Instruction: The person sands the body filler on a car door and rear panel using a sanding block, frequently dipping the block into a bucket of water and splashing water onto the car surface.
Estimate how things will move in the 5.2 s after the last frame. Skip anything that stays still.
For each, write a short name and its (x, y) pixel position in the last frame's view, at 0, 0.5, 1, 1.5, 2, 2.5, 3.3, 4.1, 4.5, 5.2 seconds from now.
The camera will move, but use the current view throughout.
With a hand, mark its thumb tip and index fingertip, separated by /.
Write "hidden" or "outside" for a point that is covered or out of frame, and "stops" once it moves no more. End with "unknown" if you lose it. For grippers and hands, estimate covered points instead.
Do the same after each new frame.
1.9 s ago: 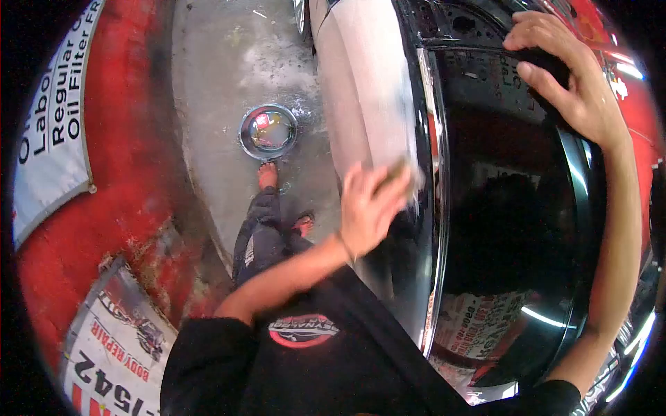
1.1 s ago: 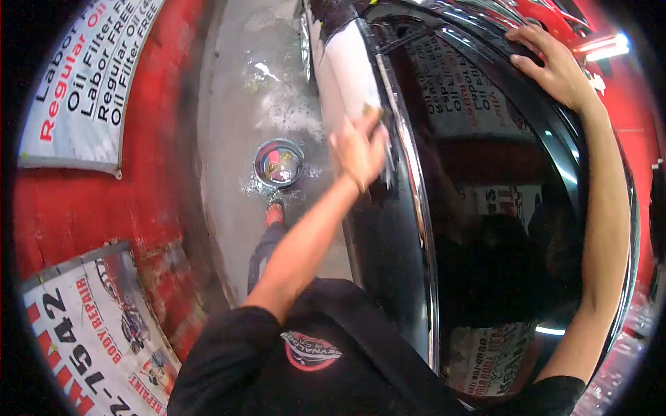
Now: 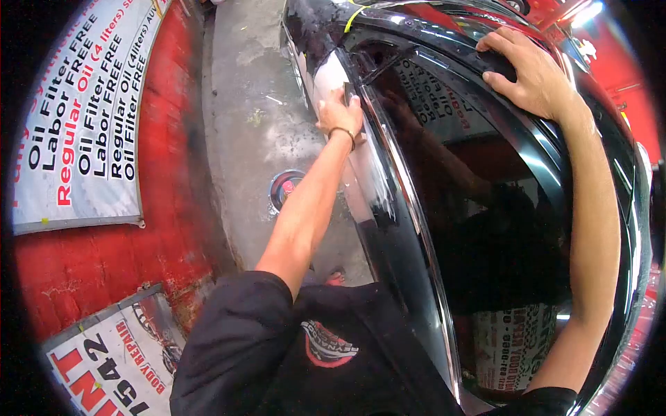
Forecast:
sanding block wrapped in sandpaper: (343, 97) (330, 61) (332, 60) (335, 82) (354, 128) (380, 197) (335, 78) (336, 78) (329, 66) (327, 65)
left hand: (356, 104)/(343, 97) (342, 66)/(329, 60) (343, 67)/(332, 66) (346, 84)/(337, 72) (362, 147)/(361, 125) (385, 213)/(388, 192) (346, 85)/(339, 75) (344, 86)/(339, 72) (334, 71)/(328, 58) (335, 73)/(330, 57)
right hand: (493, 74)/(488, 46) (497, 69)/(491, 42) (499, 69)/(487, 39) (495, 70)/(483, 40) (492, 72)/(480, 42) (494, 71)/(483, 44) (491, 72)/(482, 44) (490, 66)/(477, 34) stops

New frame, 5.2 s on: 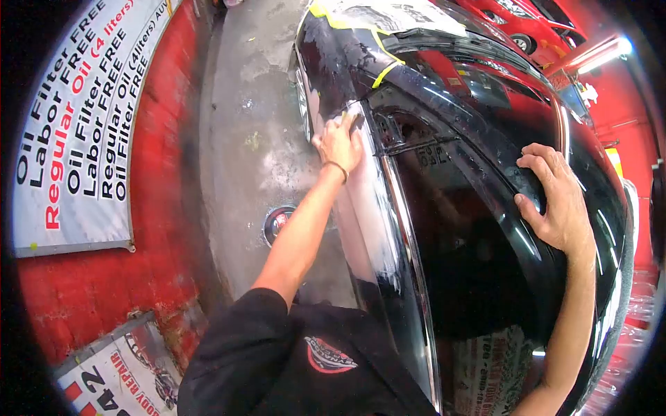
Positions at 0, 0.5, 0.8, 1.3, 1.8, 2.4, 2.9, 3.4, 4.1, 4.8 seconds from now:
sanding block wrapped in sandpaper: (349, 123) (348, 106) (352, 115) (356, 129) (298, 228) hidden hidden hidden (168, 196) (197, 195)
left hand: (356, 134)/(353, 114) (354, 118)/(351, 102) (359, 125)/(354, 110) (366, 137)/(358, 121) (306, 238)/(301, 222) (204, 359)/(201, 357) (222, 342)/(219, 340) (201, 311)/(197, 310) (171, 190)/(173, 184) (201, 195)/(203, 188)
right hand: (528, 200)/(528, 165) (529, 200)/(529, 167) (528, 199)/(528, 166) (527, 200)/(528, 167) (524, 202)/(529, 171) (358, 251)/(380, 217) (303, 179)/(317, 150) (311, 257)/(318, 248) (274, 297)/(277, 305) (203, 252)/(208, 253)

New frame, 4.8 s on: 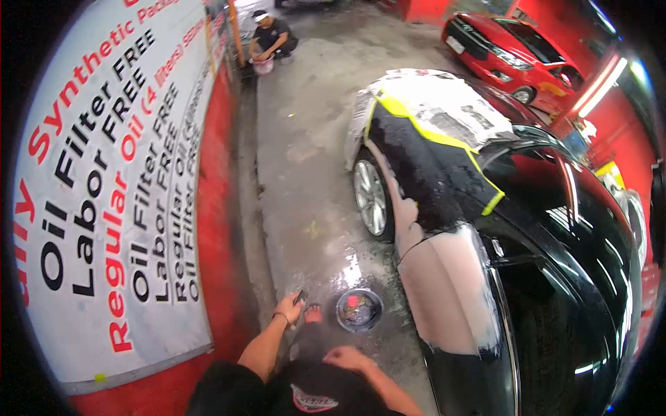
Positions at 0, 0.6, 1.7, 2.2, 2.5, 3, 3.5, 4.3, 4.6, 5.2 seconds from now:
sanding block wrapped in sandpaper: (298, 302) (345, 344) (333, 303) (332, 301) (333, 300) (330, 298) (348, 281) (364, 282) (359, 280) (362, 277)
pink wet rag: hidden hidden hidden hidden (356, 313) (356, 313) (349, 316) (360, 314) (355, 314) (415, 324)
left hand: (305, 302)/(302, 293) (350, 341)/(344, 331) (332, 297)/(333, 295) (331, 294)/(332, 289) (331, 293)/(333, 288) (331, 293)/(332, 288) (349, 274)/(351, 273) (366, 275)/(369, 276) (361, 273)/(363, 272) (365, 271)/(367, 269)
right hand: (326, 360)/(327, 359) (336, 400)/(336, 398) (357, 328)/(357, 329) (352, 316)/(355, 313) (356, 317)/(355, 311) (353, 304)/(354, 306) (346, 315)/(351, 315) (351, 313)/(357, 310) (356, 314)/(358, 310) (418, 329)/(421, 330)

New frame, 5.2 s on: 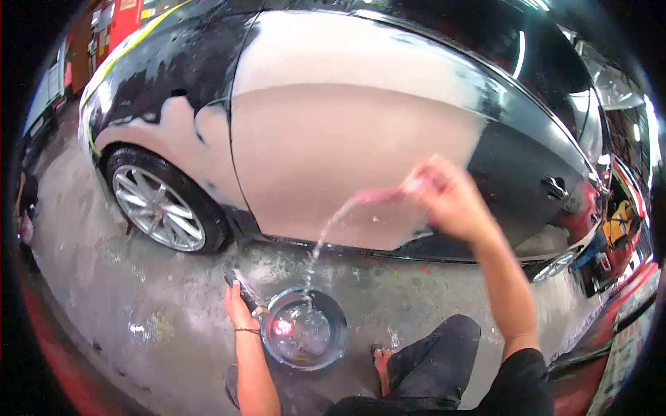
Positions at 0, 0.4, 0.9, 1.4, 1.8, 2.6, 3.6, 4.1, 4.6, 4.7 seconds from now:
sanding block wrapped in sandpaper: (246, 292) (241, 292) (249, 290) (236, 294) (251, 289) (237, 293) (240, 304) (285, 294) (297, 306) (295, 296)
pink wet rag: (390, 193) (505, 90) (296, 40) (517, 108) (262, 67) (452, 146) (306, 327) (307, 345) stops
left hand: (235, 281)/(238, 278) (233, 280)/(235, 279) (240, 279)/(242, 277) (227, 282)/(229, 279) (241, 277)/(244, 277) (226, 282)/(227, 280) (232, 292)/(238, 293) (275, 287)/(261, 275) (279, 311)/(278, 276) (275, 298)/(272, 271)
right hand: (405, 186)/(410, 185) (501, 81)/(508, 74) (249, 40)/(245, 23) (514, 100)/(520, 91) (264, 83)/(252, 62) (441, 148)/(456, 129) (290, 331)/(295, 334) (378, 185)/(367, 184) (306, 286)/(283, 302) (303, 275)/(289, 283)

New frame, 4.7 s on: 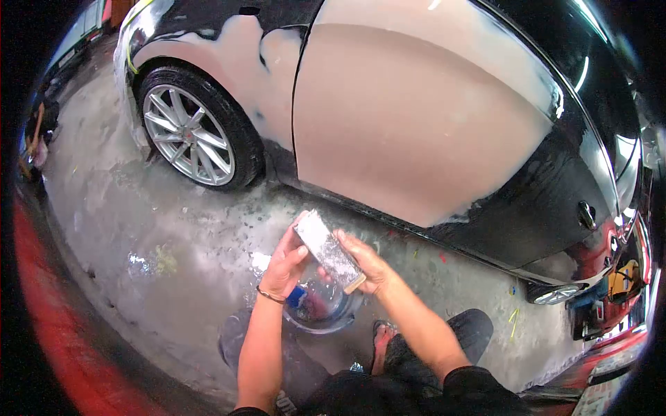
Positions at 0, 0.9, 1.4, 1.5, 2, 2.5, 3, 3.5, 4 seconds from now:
sanding block wrapped in sandpaper: (329, 251) (395, 22) (377, 12) (352, 3) (470, 2) outside outside outside (362, 5)
left hand: (308, 249)/(307, 219) (305, 254)/(292, 247) (305, 253)/(286, 243) stops
right hand: (344, 229)/(324, 235) (408, 40)/(385, 18) (384, 35)/(365, 14) (365, 22)/(342, 1) (476, 18)/(474, 3) (430, 4)/outside outside (411, 17)/outside (372, 23)/(352, 7)

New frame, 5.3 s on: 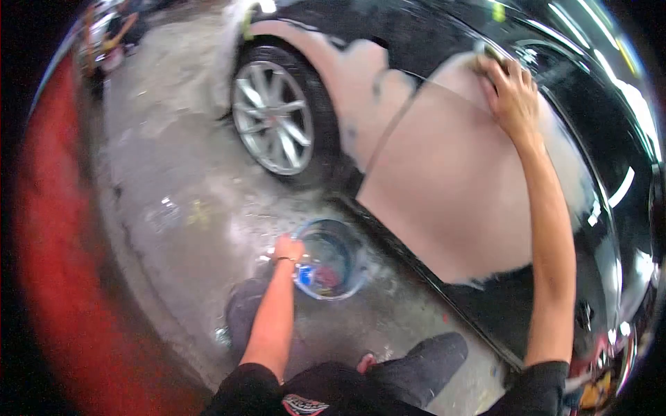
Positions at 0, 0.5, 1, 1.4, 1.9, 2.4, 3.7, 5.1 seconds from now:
sanding block wrapped in sandpaper: (493, 60) (494, 59) (462, 86) (470, 90) (434, 82) (478, 72) (542, 149) (488, 97)
right hand: (486, 79)/(483, 61) (479, 65)/(490, 56) (462, 105)/(448, 87) (468, 109)/(457, 91) (444, 100)/(431, 84) (477, 85)/(469, 67) (536, 161)/(534, 145) (484, 110)/(482, 95)

